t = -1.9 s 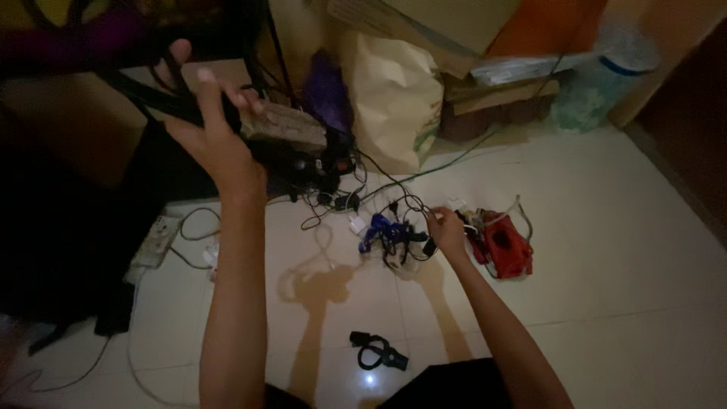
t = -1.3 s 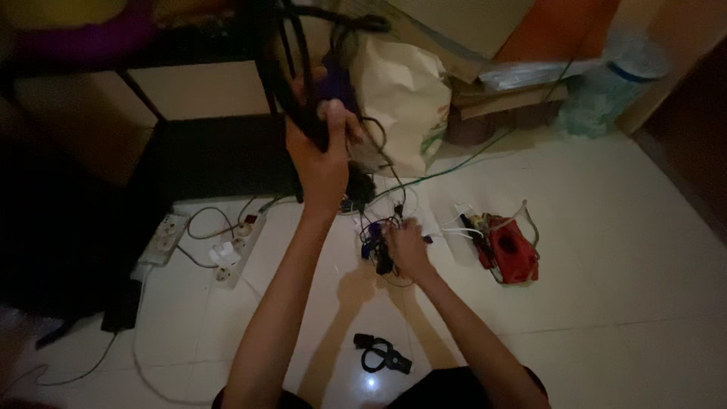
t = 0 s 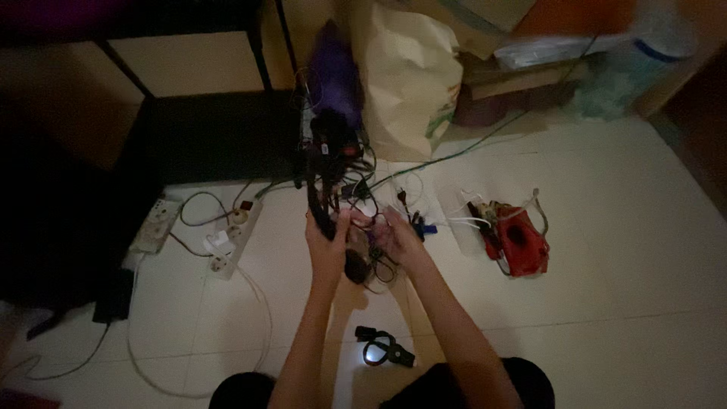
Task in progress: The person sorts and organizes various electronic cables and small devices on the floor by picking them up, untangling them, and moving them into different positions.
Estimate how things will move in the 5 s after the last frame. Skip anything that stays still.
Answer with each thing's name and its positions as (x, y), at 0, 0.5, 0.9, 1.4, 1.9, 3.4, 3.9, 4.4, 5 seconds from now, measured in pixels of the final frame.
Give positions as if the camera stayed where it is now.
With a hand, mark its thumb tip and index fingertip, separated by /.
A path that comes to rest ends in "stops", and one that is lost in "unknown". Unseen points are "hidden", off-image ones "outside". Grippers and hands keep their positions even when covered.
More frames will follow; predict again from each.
laptop power adapter with black cord: (350, 233) (327, 217) (339, 231) (459, 241) (584, 293) (563, 308) stops
bundled black power cord with large plug: (383, 348) (383, 348) (383, 348) (383, 348) (383, 348) (381, 329) (427, 249) (487, 283) (501, 304)
left hand: (346, 209)/(338, 192) (300, 182)/(288, 158) (320, 188)/(315, 179) (469, 221)/(458, 201) (560, 280)/(545, 268) (382, 324)/(376, 321) (408, 253)/(407, 237) (380, 246)/(373, 234) (394, 282)/(372, 263)
right hand: (385, 210)/(375, 206) (394, 197)/(390, 202) (391, 165)/(400, 127) (435, 251)/(433, 237) (554, 274)/(560, 284) (396, 331)/(393, 312) (420, 253)/(418, 239) (481, 274)/(491, 270) (436, 267)/(441, 260)

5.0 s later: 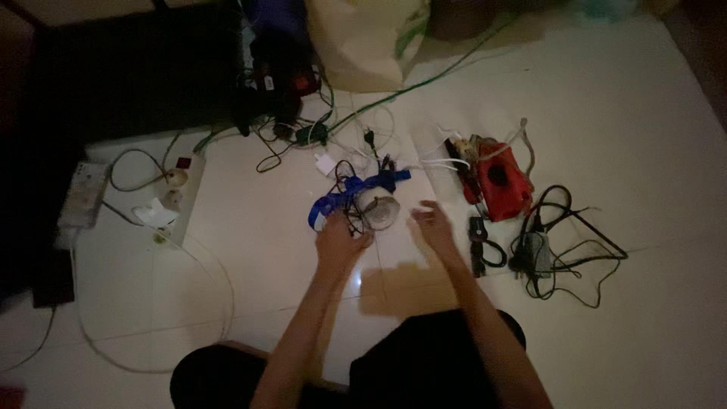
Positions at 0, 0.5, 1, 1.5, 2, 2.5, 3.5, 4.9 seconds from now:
white rounded lamp with cord: (378, 210) (379, 215) (367, 189) (410, 117) (378, 45) (441, 55) (354, 149) (347, 167)
blue lanyard: (350, 193) (350, 193) (350, 193) (350, 193) (364, 171) (354, 129) (335, 152) (336, 144)
left hand: (366, 233)/(342, 214) (366, 254)/(362, 236) (350, 201)/(347, 201) (263, 180)/(269, 173) (357, 188)/(343, 152) (304, 94)/(328, 94) (328, 107)/(336, 120) (344, 161)/(333, 124)
right hand: (414, 212)/(421, 202) (368, 215)/(392, 206) (381, 187)/(387, 184) (489, 92)/(400, 74) (530, 16)/outside (550, 27)/(439, 11) (431, 118)/(366, 127) (377, 140)/(365, 129)

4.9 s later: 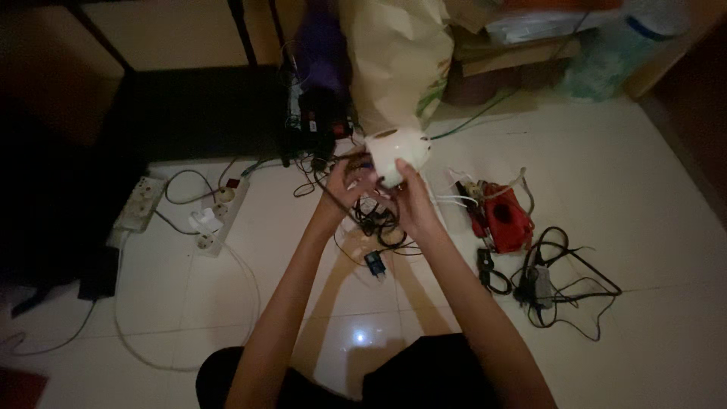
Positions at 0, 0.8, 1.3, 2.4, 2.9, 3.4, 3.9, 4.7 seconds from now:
white rounded lamp with cord: (399, 155) (321, 243) hidden (340, 260) stops
blue lanyard: (366, 168) (366, 217) (363, 221) (368, 215) (362, 214) (354, 218) (358, 220) (382, 216)
left hand: (375, 178)/(365, 152) (344, 280)/(321, 248) (343, 282)/(341, 262) (317, 249)/(319, 243) (347, 225)/(348, 219) (329, 211)/(346, 211) (311, 188)/(326, 191) (365, 233)/(366, 229)
right hand: (401, 162)/(389, 158) (339, 282)/(349, 252) (344, 248)/(356, 242) (360, 223)/(355, 219) (379, 218)/(374, 210) (374, 232)/(372, 214) (390, 221)/(392, 229) (401, 199)/(391, 197)

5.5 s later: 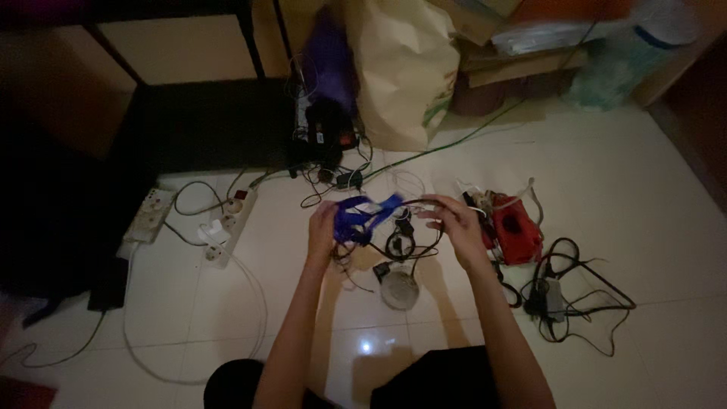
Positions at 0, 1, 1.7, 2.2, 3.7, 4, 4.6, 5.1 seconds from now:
white rounded lamp with cord: (398, 287) (398, 287) (398, 287) (398, 287) (395, 264) (385, 204) (462, 246) (478, 285)
blue lanyard: (361, 218) (373, 183) (361, 188) (378, 209) (259, 262) stops
left hand: (335, 207)/(340, 206) (377, 167)/(369, 128) (363, 159)/(370, 151) (388, 193)/(390, 181) (331, 260)/(326, 253) (373, 245)/(351, 214) (444, 269)/(434, 252) (445, 286)/(439, 278)
right hand: (439, 206)/(426, 198) (384, 228)/(385, 210) (372, 235)/(402, 181) (387, 218)/(381, 184) (392, 275)/(405, 241) (397, 223)/(408, 171) (463, 242)/(480, 206) (465, 271)/(493, 253)

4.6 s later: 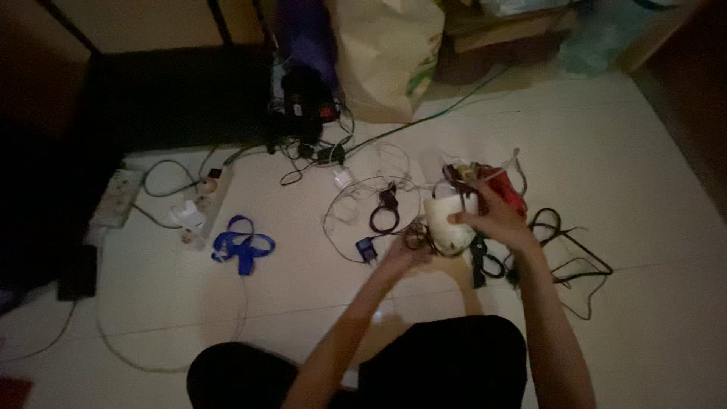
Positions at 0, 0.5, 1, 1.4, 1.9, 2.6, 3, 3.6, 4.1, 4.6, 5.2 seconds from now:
white rounded lamp with cord: (450, 223) (464, 261) (460, 250) (456, 240) stops
black charger with thin cable: (366, 249) (366, 249) (363, 250) (345, 234) (303, 232) (300, 230) (272, 254) (269, 276) stops
small coiled black cable: (385, 212) (385, 212) (385, 212) (385, 212) (385, 212) (385, 212) (384, 212) (416, 232) (418, 234) (417, 228) (417, 228)
thin white cable: (344, 211) (344, 211) (344, 211) (344, 211) (344, 211) (344, 211) (344, 211) (344, 211) (344, 211) (361, 213) (360, 214)
left hand: (431, 246)/(421, 229) (432, 262)/(426, 254) (371, 268)/(372, 243) (364, 242)/(351, 229) (305, 223)/(308, 214) (305, 211)/(310, 201) (276, 231)/(273, 231) (314, 234)/(303, 228) (344, 236)/(343, 221) (353, 222)/(352, 215) (345, 219)/(352, 201)
right hand: (451, 219)/(468, 181) (451, 247)/(479, 228) (425, 233)/(436, 214) (406, 222)/(410, 212) (353, 238)/(361, 204) (334, 196)/(321, 191) (363, 239)/(363, 225) (399, 250)/(405, 245) (397, 252)/(404, 250) (376, 236)/(385, 229) (377, 231)/(378, 225)

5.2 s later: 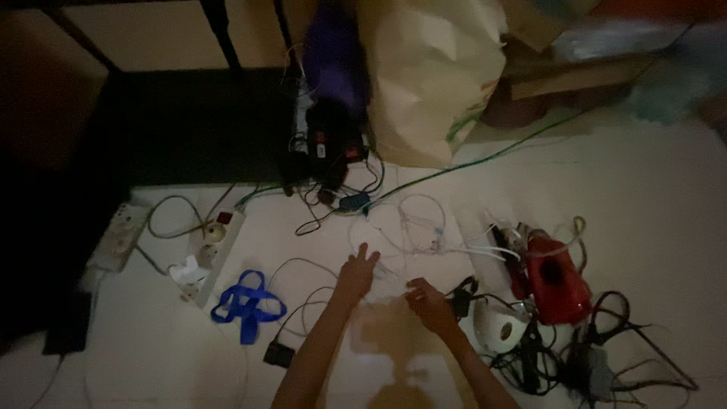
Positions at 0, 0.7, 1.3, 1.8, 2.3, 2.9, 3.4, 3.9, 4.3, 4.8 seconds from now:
thin white cable: (389, 284) (367, 336) (407, 378) (399, 397) outside (437, 376) (434, 335) (463, 321) (452, 314) (429, 303)
left hand: (368, 274)/(377, 254) (356, 340)/(353, 323) (384, 328)/(357, 288) (399, 292)/(409, 271) (432, 287)/(434, 267) (421, 296)/(414, 287) (380, 264)/(385, 256) (379, 275)/(393, 276) (375, 295)/(383, 274) (376, 249)/(384, 236)
right hand: (406, 295)/(407, 286) (389, 334)/(382, 312) (421, 307)/(410, 308) (475, 298)/(473, 268) (423, 324)/(428, 280) (409, 316)/(406, 301) (456, 276)/(446, 274) (491, 235)/(486, 231) (473, 228)/(465, 226) (450, 236)/(449, 230)

